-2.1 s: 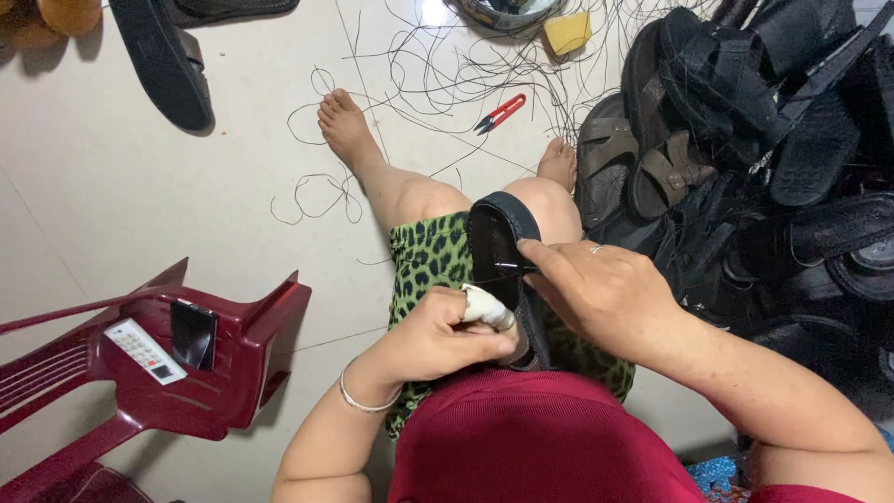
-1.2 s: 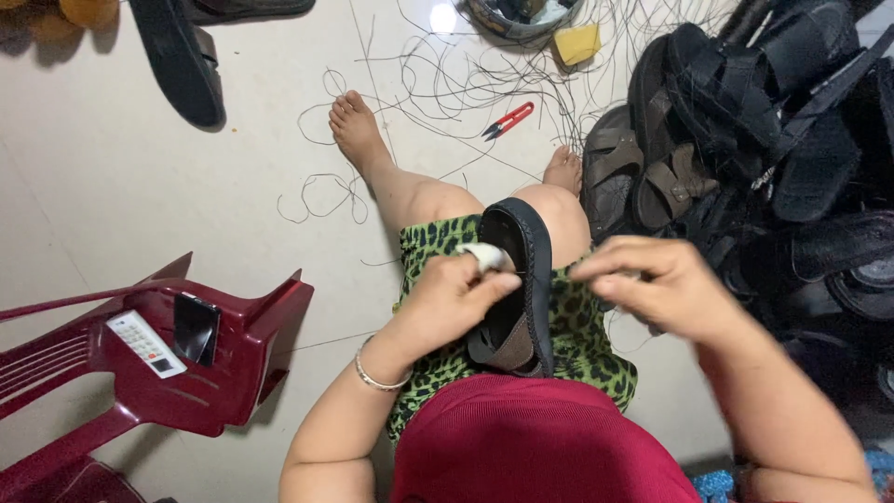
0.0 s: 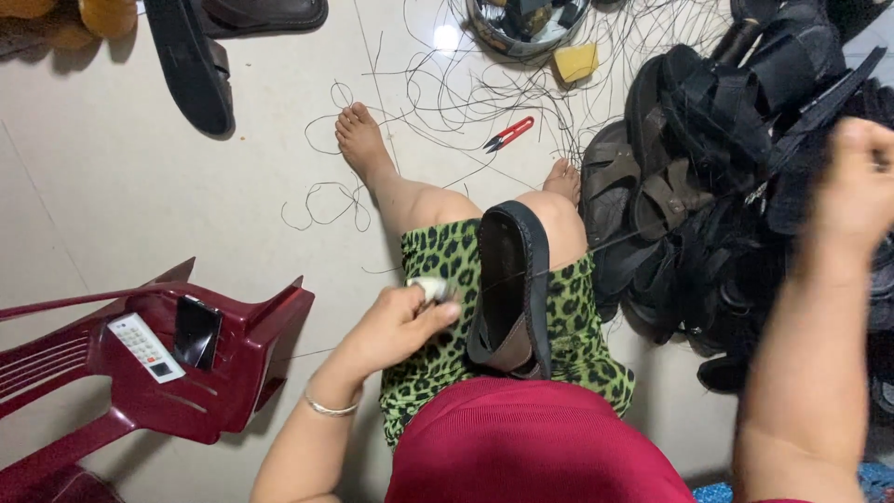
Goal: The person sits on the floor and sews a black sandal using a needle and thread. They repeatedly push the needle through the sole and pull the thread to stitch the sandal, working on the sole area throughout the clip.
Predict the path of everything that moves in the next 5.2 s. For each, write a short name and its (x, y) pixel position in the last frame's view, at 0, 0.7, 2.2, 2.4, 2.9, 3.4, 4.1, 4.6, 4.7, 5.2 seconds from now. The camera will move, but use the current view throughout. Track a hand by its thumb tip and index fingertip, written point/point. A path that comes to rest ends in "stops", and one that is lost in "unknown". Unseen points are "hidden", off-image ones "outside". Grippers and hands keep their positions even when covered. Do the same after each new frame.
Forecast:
stitching awl needle: hidden hidden (586, 268) (533, 266) (541, 270) (660, 279) hidden hidden hidden (566, 295)
black sewing thread: (601, 247) (444, 217) (520, 268) (514, 272) (513, 269) (509, 265) (550, 251) (573, 260) (569, 254) (437, 243)
left hand: (459, 310)/(452, 304) (323, 129)/(366, 134) (545, 293)/(515, 197) (535, 298)/(517, 198) (515, 301)/(525, 276) (474, 258)/(476, 240) (497, 292)/(505, 264) (383, 233)/(348, 202) (461, 268)/(454, 258) (338, 171)/(341, 149)
right hand: (831, 136)/(832, 128) (610, 221)/(595, 268) (599, 295)/(557, 258) (548, 271)/(540, 253) (555, 282)/(548, 253) (665, 290)/(632, 235) (632, 218)/(634, 220) (775, 177)/(786, 150) (655, 211)/(658, 182) (564, 305)/(550, 281)

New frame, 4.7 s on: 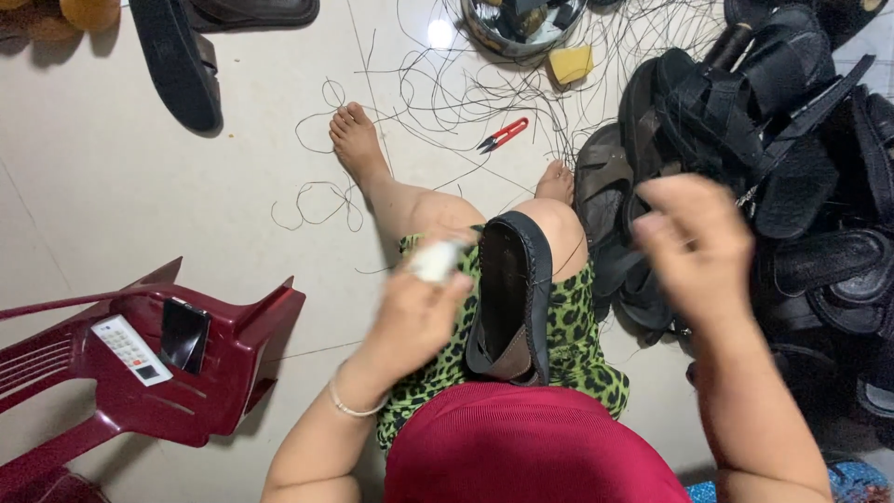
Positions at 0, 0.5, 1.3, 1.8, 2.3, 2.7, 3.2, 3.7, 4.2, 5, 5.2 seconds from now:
black sandal with brown straps: (510, 299) (510, 299) (510, 299) (510, 299) (530, 297) (562, 313) (509, 293) (515, 306) (516, 309) (527, 311) (527, 311)
stitching awl needle: hidden (562, 304) (586, 298) (614, 295) (638, 292) (655, 290) (614, 297) (575, 304) (563, 299) (549, 300) (547, 299)
black sewing thread: (566, 263) (434, 254) (497, 255) (509, 267) (435, 277) (438, 300) (375, 297) (507, 297) (516, 297) (522, 301) (522, 305)
left hand: (458, 277)/(451, 266) (333, 181)/(337, 158) (479, 193)/(428, 142) (491, 235)/(496, 195) (292, 278)/(330, 298) (276, 341)/(311, 357) (266, 332)/(276, 341) (517, 333)/(486, 235) (526, 334)/(524, 233) (522, 322)/(505, 334) (535, 373)/(532, 367)
right hand: (652, 220)/(656, 191) (561, 315)/(547, 290) (580, 308)/(559, 315) (613, 223)/(595, 269) (539, 287)/(562, 204) (620, 287)/(658, 204) (527, 313)/(554, 249) (591, 318)/(569, 290) (588, 314)/(556, 293) (561, 312)/(557, 286) (558, 313)/(555, 284)

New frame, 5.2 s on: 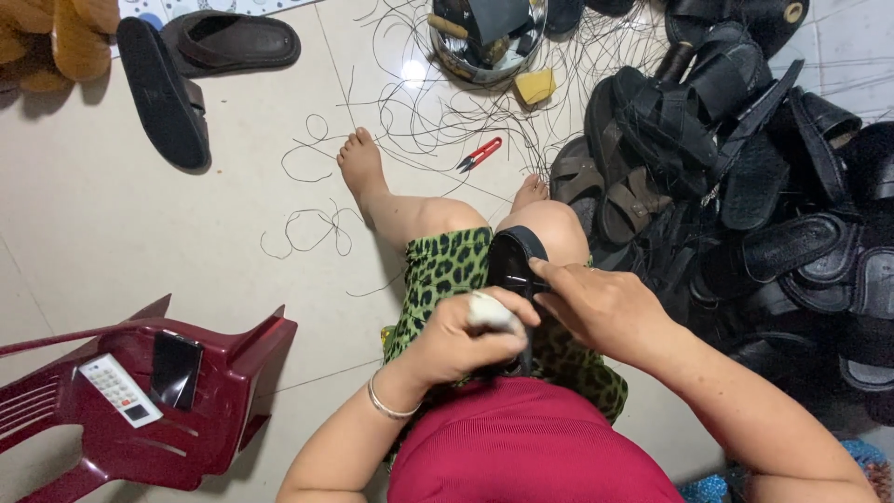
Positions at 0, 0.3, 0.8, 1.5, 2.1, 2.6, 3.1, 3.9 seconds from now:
black sandal with brown straps: (514, 299) (510, 290) (501, 292) (493, 297) (499, 295) (498, 292) (504, 289) (505, 291)
stitching awl needle: (531, 284) (526, 274) (544, 284) (505, 282) (534, 285) (511, 278) (542, 279) hidden
black sewing thread: (507, 289) (507, 274) (504, 288) (488, 288) (495, 284) (494, 280) (510, 281) (491, 291)
left hand: (525, 352)/(522, 347) (510, 287)/(510, 270) (493, 290)/(488, 256) (486, 283)/(474, 249) (488, 291)/(478, 257) (488, 287)/(474, 251) (506, 283)/(507, 277) (468, 283)/(479, 286)
right hand: (543, 296)/(537, 268) (546, 294)/(534, 265) (562, 301)/(541, 281) (550, 300)/(515, 274) (550, 299)/(530, 283) (545, 297)/(528, 282) (571, 296)/(549, 273) (532, 320)/(506, 308)

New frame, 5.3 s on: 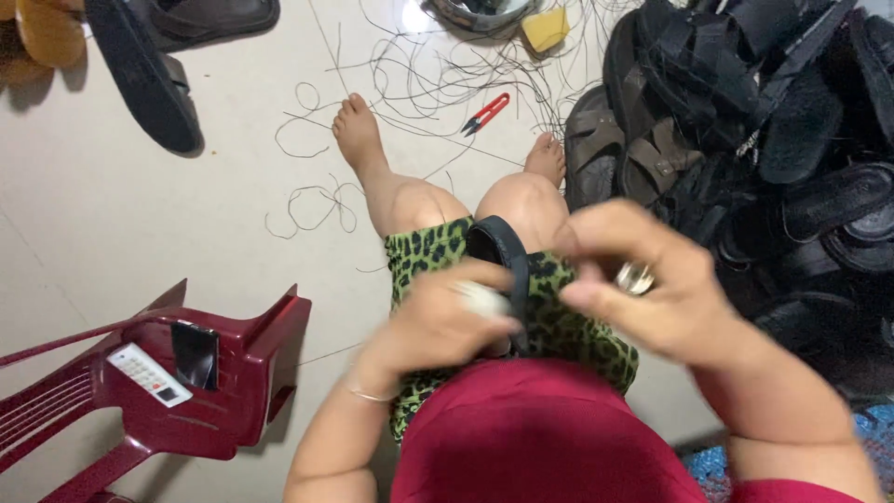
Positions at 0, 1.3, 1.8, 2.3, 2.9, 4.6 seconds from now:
stitching awl needle: (634, 277) (517, 269) (520, 273) (625, 275) (587, 290) (615, 261)
black sewing thread: (548, 254) (492, 277) (505, 275) (501, 270) (512, 279) (530, 245)
left hand: (483, 309)/(487, 282) (523, 304)/(490, 216) (504, 318)/(504, 308) (477, 274)/(476, 262) (468, 262)/(451, 282) (478, 310)/(489, 292)
right hand: (572, 288)/(563, 250) (530, 287)/(532, 263) (541, 280)/(525, 258) (618, 286)/(589, 244) (554, 294)/(549, 307) (559, 271)/(549, 235)

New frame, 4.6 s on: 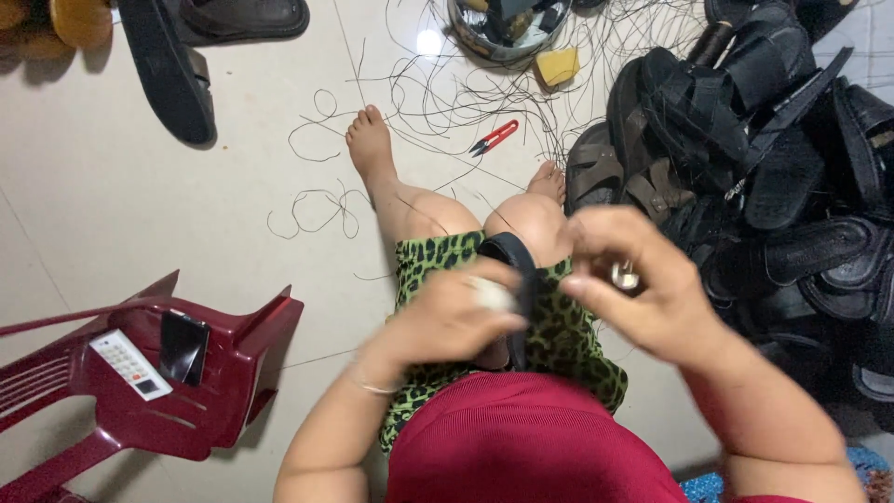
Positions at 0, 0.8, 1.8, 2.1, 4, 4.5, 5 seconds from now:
stitching awl needle: (624, 277) (550, 286) (530, 284) (621, 279) (641, 259) (554, 285) (553, 277)
black sewing thread: (545, 256) (504, 287) (508, 286) (522, 283) (561, 254) (494, 280) (518, 282)
left hand: (490, 314)/(500, 299) (522, 313)/(505, 232) (501, 272)/(492, 279) (499, 273)/(500, 253) (511, 306)/(500, 300) (433, 241)/(411, 209) (541, 312)/(514, 236)
right hand: (571, 282)/(565, 247) (581, 308)/(539, 276) (547, 288)/(534, 264) (633, 303)/(583, 257) (593, 275)/(584, 234) (583, 309)/(545, 280) (594, 296)/(553, 268)

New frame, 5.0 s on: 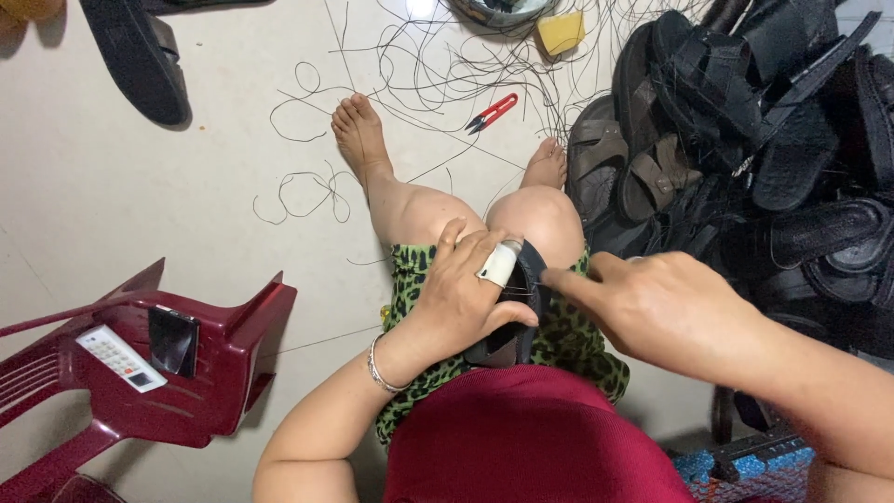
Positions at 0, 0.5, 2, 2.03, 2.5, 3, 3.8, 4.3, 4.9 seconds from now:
stitching awl needle: (556, 285) (542, 285) hidden hidden (601, 318) (629, 283) (555, 283) (538, 282) (619, 284)
black sewing thread: (518, 291) (518, 296) (621, 258) (592, 272) (433, 244) (546, 271) (511, 285) (517, 291) (530, 294)
left hand: (542, 322)/(514, 241) (535, 322)/(525, 310) (468, 324)/(455, 347) (476, 323)/(469, 343) (293, 151)/(342, 140) (497, 323)/(509, 314) (536, 316)/(511, 239) (532, 309)/(507, 268) (512, 284)/(504, 286)
right hand: (598, 306)/(556, 276) (561, 293)/(559, 281) (826, 132)/(837, 116) (803, 138)/(815, 122) (578, 308)/(558, 332) (583, 300)/(567, 256) (601, 301)/(555, 275) (550, 287)/(540, 263) (650, 307)/(607, 273)

